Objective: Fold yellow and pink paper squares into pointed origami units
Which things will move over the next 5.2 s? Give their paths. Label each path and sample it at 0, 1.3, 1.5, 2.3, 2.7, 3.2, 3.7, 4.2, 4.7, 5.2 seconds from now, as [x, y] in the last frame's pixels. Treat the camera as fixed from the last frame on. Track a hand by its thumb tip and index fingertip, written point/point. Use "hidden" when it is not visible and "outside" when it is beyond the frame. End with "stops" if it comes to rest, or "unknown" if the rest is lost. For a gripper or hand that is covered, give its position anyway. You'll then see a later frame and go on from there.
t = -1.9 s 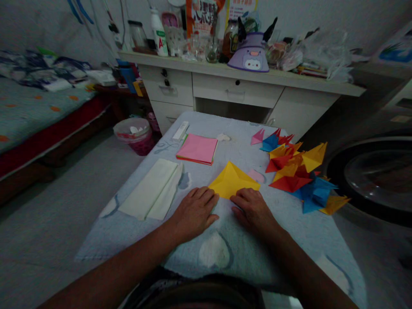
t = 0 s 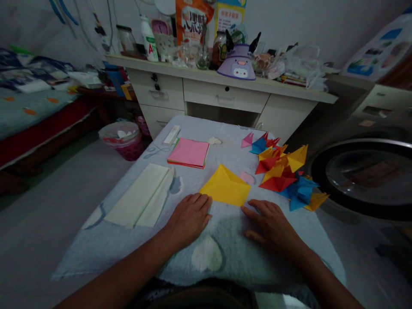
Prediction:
yellow folded origami paper: [225, 187] [222, 179] [227, 179] [227, 188] [224, 188] [223, 187] stops
left hand: [209, 215]/[212, 202] [230, 200]/[239, 185] [231, 198]/[236, 199] [205, 199]/[208, 202] [201, 199]/[203, 202] [203, 199]/[204, 201] [201, 196]/[201, 198] [224, 221]/[232, 212] [222, 223]/[229, 207] [222, 222]/[229, 204]
right hand: [246, 232]/[241, 210] [236, 201]/[237, 201] [234, 203]/[234, 199] [244, 201]/[236, 200] [240, 206]/[232, 204] [237, 200]/[238, 203] [237, 197]/[241, 203] [236, 197]/[241, 202] [238, 196]/[242, 200] [238, 195]/[242, 198]

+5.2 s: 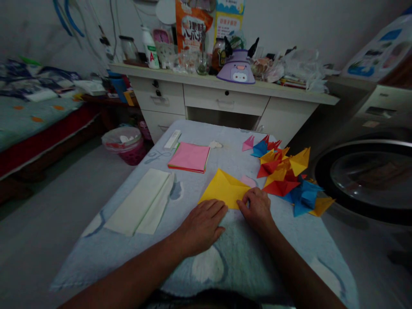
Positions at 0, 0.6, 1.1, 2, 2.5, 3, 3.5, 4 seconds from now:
left hand: [223, 229]/[231, 210] [223, 230]/[228, 211] [203, 227]/[204, 207] [213, 228]/[215, 212] [202, 208]/[199, 200] [200, 203]/[199, 204] [197, 202]/[197, 204] [213, 216]/[216, 212]
right hand: [239, 200]/[244, 203] [234, 213]/[228, 213] [228, 215]/[226, 212] [224, 222]/[219, 208] stops

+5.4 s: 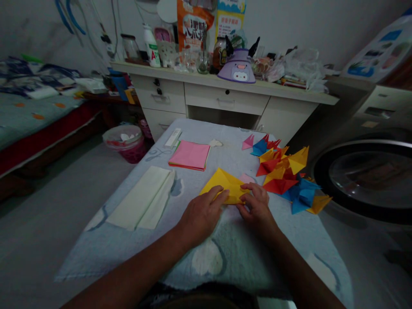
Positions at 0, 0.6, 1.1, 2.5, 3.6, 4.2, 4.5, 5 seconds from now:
yellow folded origami paper: [225, 186] [233, 186] [226, 192] [224, 189] [222, 188] [223, 189] stops
left hand: [218, 208]/[227, 193] [213, 207]/[218, 210] [206, 208]/[208, 210] [205, 208]/[208, 207] [211, 209]/[209, 210] [201, 208]/[206, 204] stops
right hand: [240, 203]/[240, 203] [255, 203]/[249, 189] [246, 209]/[238, 206] [238, 196]/[243, 202] [217, 204]/[226, 200] [233, 201]/[243, 195] [241, 200]/[249, 193] [248, 200]/[250, 192]

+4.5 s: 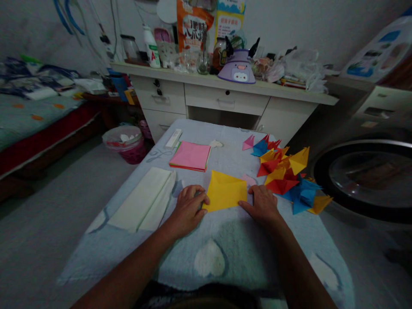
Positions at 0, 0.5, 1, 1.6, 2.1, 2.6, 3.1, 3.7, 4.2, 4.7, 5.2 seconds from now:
left hand: [202, 210]/[207, 205] [201, 210]/[208, 203] [209, 202]/[212, 200] [210, 210]/[210, 191] [205, 210]/[211, 199] [208, 208]/[214, 210] [211, 210]/[214, 209] [214, 210]/[216, 209] [210, 207]/[214, 206] [212, 199]/[206, 202] [210, 198]/[206, 199]
right hand: [242, 201]/[249, 194] [248, 201]/[250, 193] [246, 198]/[241, 187] [250, 197]/[245, 196] [250, 203]/[243, 202] [237, 210]/[232, 199] [240, 205]/[236, 207] [240, 206]/[235, 206] [240, 205]/[237, 207] [240, 202]/[240, 204] [240, 201]/[241, 204]

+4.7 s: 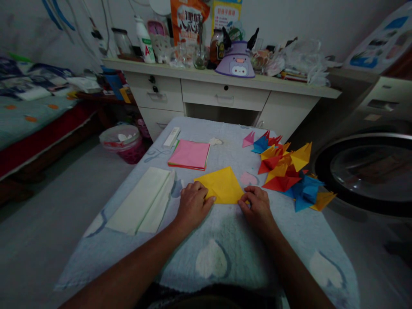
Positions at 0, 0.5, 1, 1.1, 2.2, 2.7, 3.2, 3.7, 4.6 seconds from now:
left hand: [212, 198]/[207, 201] [210, 197]/[206, 198] [220, 209]/[228, 205] [220, 210]/[227, 205] [220, 210]/[227, 204] [220, 213]/[226, 205] [217, 213]/[225, 203] [218, 211]/[223, 202] [206, 216]/[206, 209]
right hand: [241, 200]/[241, 203] [242, 199]/[242, 202] [242, 199]/[243, 201] [242, 200]/[243, 202] [244, 198]/[246, 192] [238, 199]/[244, 189] [239, 199]/[243, 188] [233, 208]/[225, 203] [226, 222]/[223, 203]

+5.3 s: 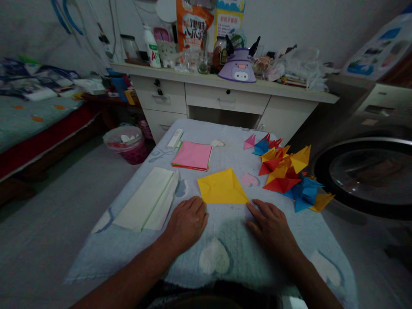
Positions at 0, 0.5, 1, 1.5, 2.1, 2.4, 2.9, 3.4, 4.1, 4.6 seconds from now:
yellow folded origami paper: [221, 187] [221, 187] [221, 186] [220, 186] [220, 186] [220, 186] [220, 186] [221, 187] [221, 184] [223, 177]
left hand: [205, 214]/[205, 211] [204, 212]/[206, 211] [193, 201]/[196, 197] [160, 197]/[153, 186] [159, 196]/[153, 187] [159, 196]/[153, 187] [161, 195]/[156, 185] [203, 186]/[211, 181] [203, 182]/[210, 180] [204, 179]/[207, 175]
right hand: [249, 221]/[247, 205] [239, 204]/[235, 198] [224, 206]/[218, 202] [223, 207]/[218, 202] [224, 206]/[218, 202] [225, 206]/[218, 203] [225, 206]/[219, 202] [233, 200]/[228, 187] [234, 200]/[225, 189] [233, 201]/[226, 196]

